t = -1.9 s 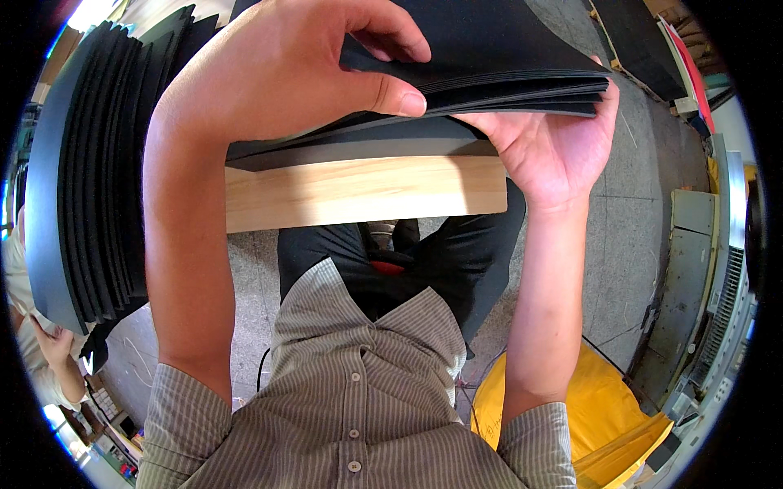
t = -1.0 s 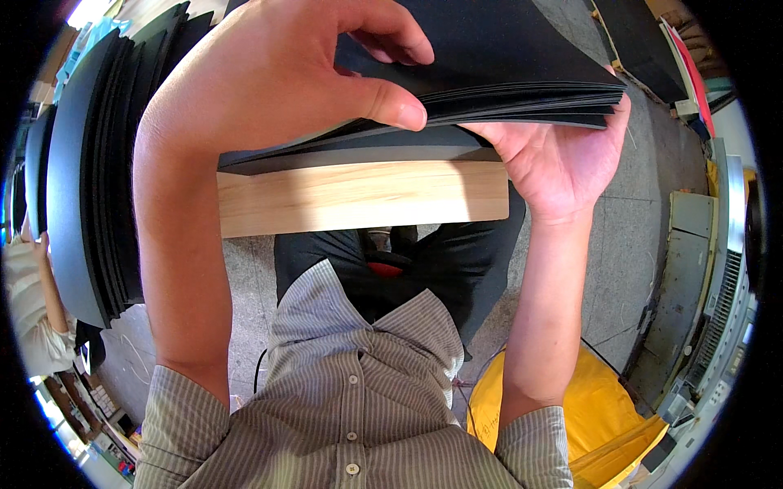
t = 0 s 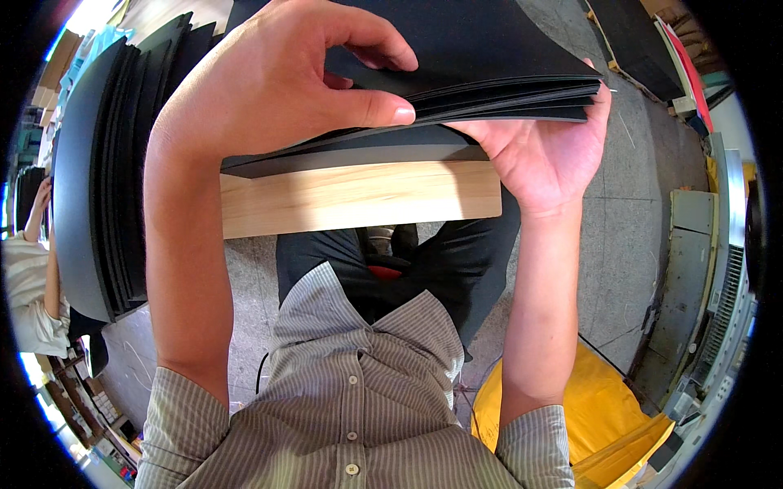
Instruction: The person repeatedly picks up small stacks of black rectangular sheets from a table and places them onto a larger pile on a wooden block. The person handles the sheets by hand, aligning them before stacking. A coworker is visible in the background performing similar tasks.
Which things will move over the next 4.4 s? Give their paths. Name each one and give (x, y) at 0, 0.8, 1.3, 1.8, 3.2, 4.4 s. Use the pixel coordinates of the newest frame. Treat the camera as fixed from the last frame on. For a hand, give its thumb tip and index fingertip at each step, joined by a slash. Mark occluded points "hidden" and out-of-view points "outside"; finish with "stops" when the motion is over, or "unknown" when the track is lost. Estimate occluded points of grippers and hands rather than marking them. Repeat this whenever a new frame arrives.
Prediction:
stack of black sheets: (428, 64) (423, 52) (435, 41) (434, 31) (445, 66) (445, 57)
left hand: (390, 111)/(402, 66) (386, 103)/(392, 67) (380, 108)/(388, 66) (384, 111)/(389, 66) (376, 128)/(405, 53) (376, 127)/(391, 45)
right hand: (605, 79)/(520, 18) (590, 72)/(521, 21) (578, 67)/(503, 19) (571, 62)/(499, 29) (580, 60)/(500, 7) (575, 59)/(504, 11)

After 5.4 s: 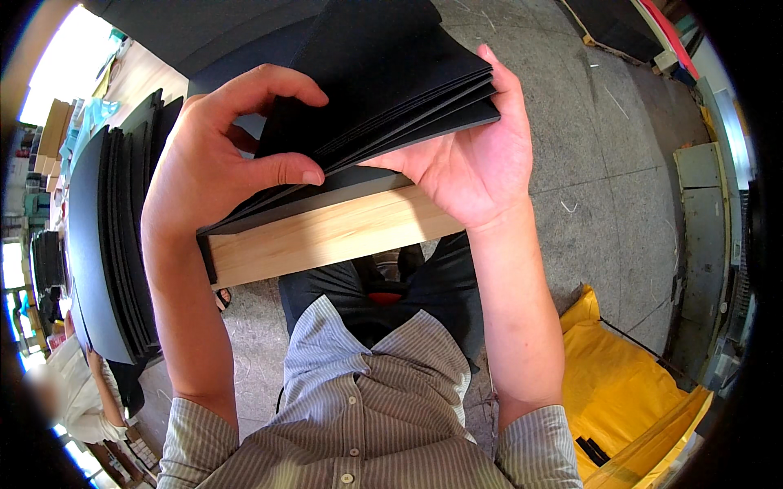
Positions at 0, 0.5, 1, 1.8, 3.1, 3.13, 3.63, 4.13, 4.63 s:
stack of black sheets: (352, 95) (352, 94) (354, 92) (341, 81) (343, 109) (341, 110) (342, 108) stops
left hand: (314, 183)/(308, 102) (312, 166)/(313, 100) (309, 151)/(324, 97) (301, 152)/(354, 106) (316, 161)/(346, 89) (316, 160)/(345, 89) (317, 162)/(338, 84) (321, 174)/(340, 91) (317, 163)/(336, 86)

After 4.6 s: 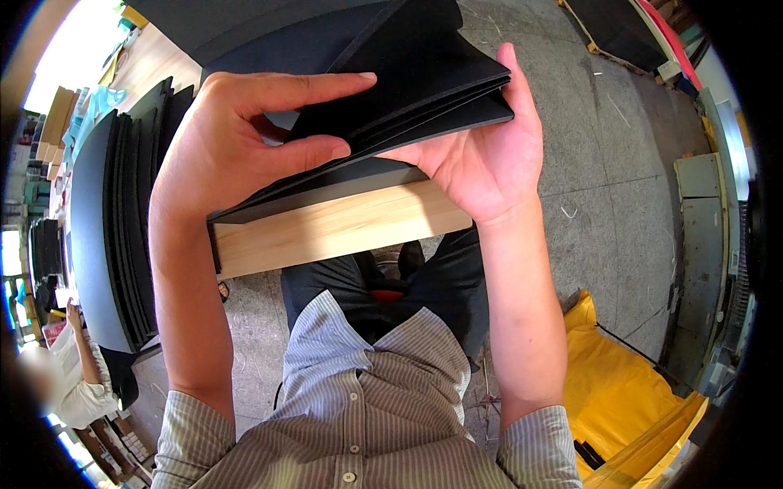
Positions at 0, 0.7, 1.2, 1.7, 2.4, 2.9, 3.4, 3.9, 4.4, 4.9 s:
stack of black sheets: (365, 95) (374, 96) (352, 70) (377, 84) (379, 79) (373, 79) (371, 80) (350, 77) (327, 68) (348, 72)
left hand: (336, 153)/(359, 79) (319, 139)/(363, 81) (326, 145)/(380, 93) (352, 177)/(374, 101) (347, 174)/(367, 92) (342, 166)/(368, 95) (334, 151)/(368, 96) (332, 137)/(377, 94) (337, 133)/(377, 91) (332, 149)/(364, 98)
right hand: (512, 55)/(415, 28) (515, 58)/(422, 30) (515, 60)/(415, 39) (514, 52)/(418, 34) (520, 55)/(418, 29) (520, 55)/(416, 33) (518, 55)/(414, 29) (512, 63)/(418, 46) (495, 58)/(419, 50) (492, 59)/(418, 46)

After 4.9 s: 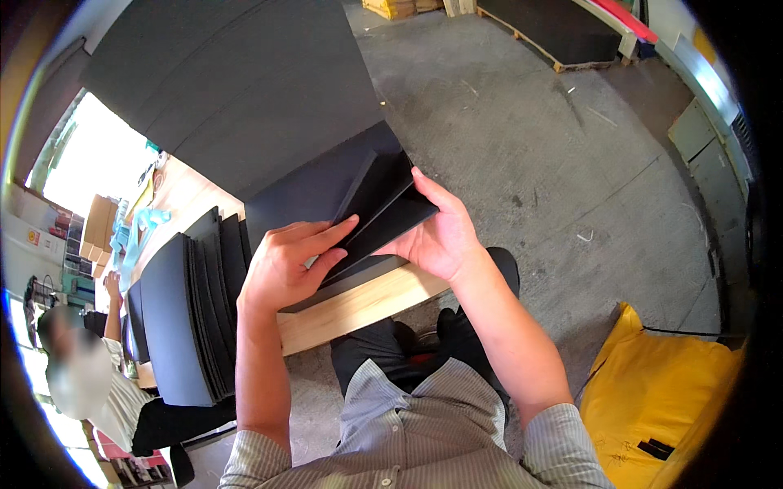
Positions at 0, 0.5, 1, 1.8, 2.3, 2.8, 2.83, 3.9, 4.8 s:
stack of black sheets: (336, 205) (342, 210) (342, 210) (344, 211) (345, 211) (333, 207) (333, 207) (410, 170) (89, 343)
left hand: (340, 253)/(350, 219) (333, 262)/(338, 216) (332, 262)/(338, 216) (336, 263)/(342, 218) (338, 262)/(346, 219) (336, 252)/(354, 208) (337, 251)/(354, 204) (266, 342)/(207, 287) (108, 408)/(104, 396)
right hand: (419, 167)/(374, 174) (420, 168)/(371, 173) (421, 170)/(374, 171) (421, 172)/(377, 172) (423, 172)/(377, 171) (422, 165)/(375, 173) (423, 164)/(376, 172) (497, 206)/(486, 160) (406, 198)/(364, 222)

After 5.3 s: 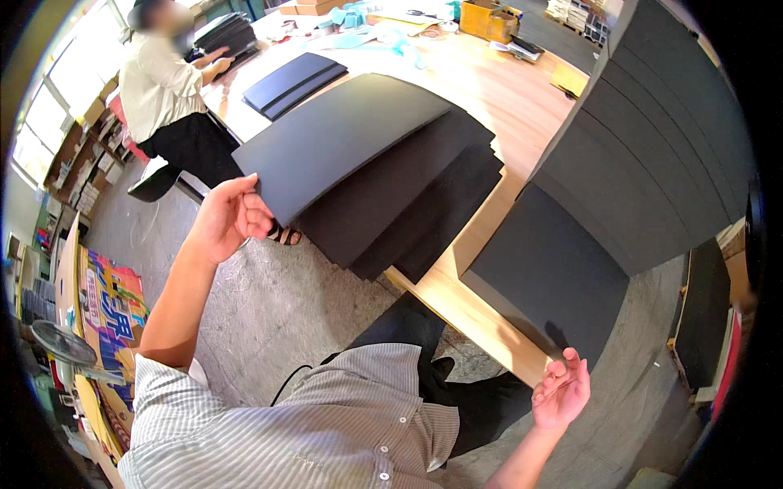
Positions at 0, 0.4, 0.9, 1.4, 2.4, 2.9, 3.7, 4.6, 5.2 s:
stack of black sheets: (333, 137) (355, 139) (362, 134) stops
stack of black sheets: (551, 271) (551, 271) (551, 271) (551, 271) (571, 309) (583, 270) (563, 267) (565, 263) (571, 273)
left hand: (253, 177)/(262, 191) (263, 183)/(262, 214) (499, 376)/(526, 349) (547, 328)/(567, 309) (566, 331)/(583, 322) (585, 295)/(591, 277) (562, 316)/(576, 302) (581, 293)/(585, 283) (562, 319)/(583, 308)
right hand: (585, 362)/(569, 348) (578, 376)/(564, 362) (599, 401)/(591, 384) (553, 428)/(548, 415) (556, 423)/(550, 410) (638, 344)/(603, 313) (624, 336)/(614, 310) (633, 335)/(598, 311) (630, 334)/(618, 298)

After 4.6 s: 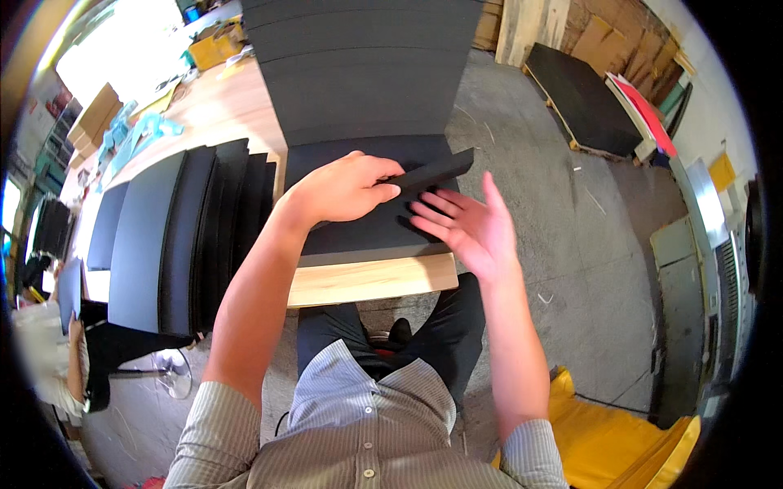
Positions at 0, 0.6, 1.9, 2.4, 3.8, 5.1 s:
stack of black sheets: (385, 177) (400, 183) (412, 189) (411, 191) (402, 190) (398, 193)
left hand: (392, 191)/(394, 180) (397, 225)/(408, 199) (395, 222)/(403, 200) (393, 223)/(404, 199) (376, 222)/(390, 199) (391, 229)/(396, 198)
right hand: (485, 174)/(438, 187) (482, 176)/(439, 162) (488, 177)/(436, 162) (489, 174)/(433, 160) (485, 177)/(439, 165) (481, 180)/(442, 174)

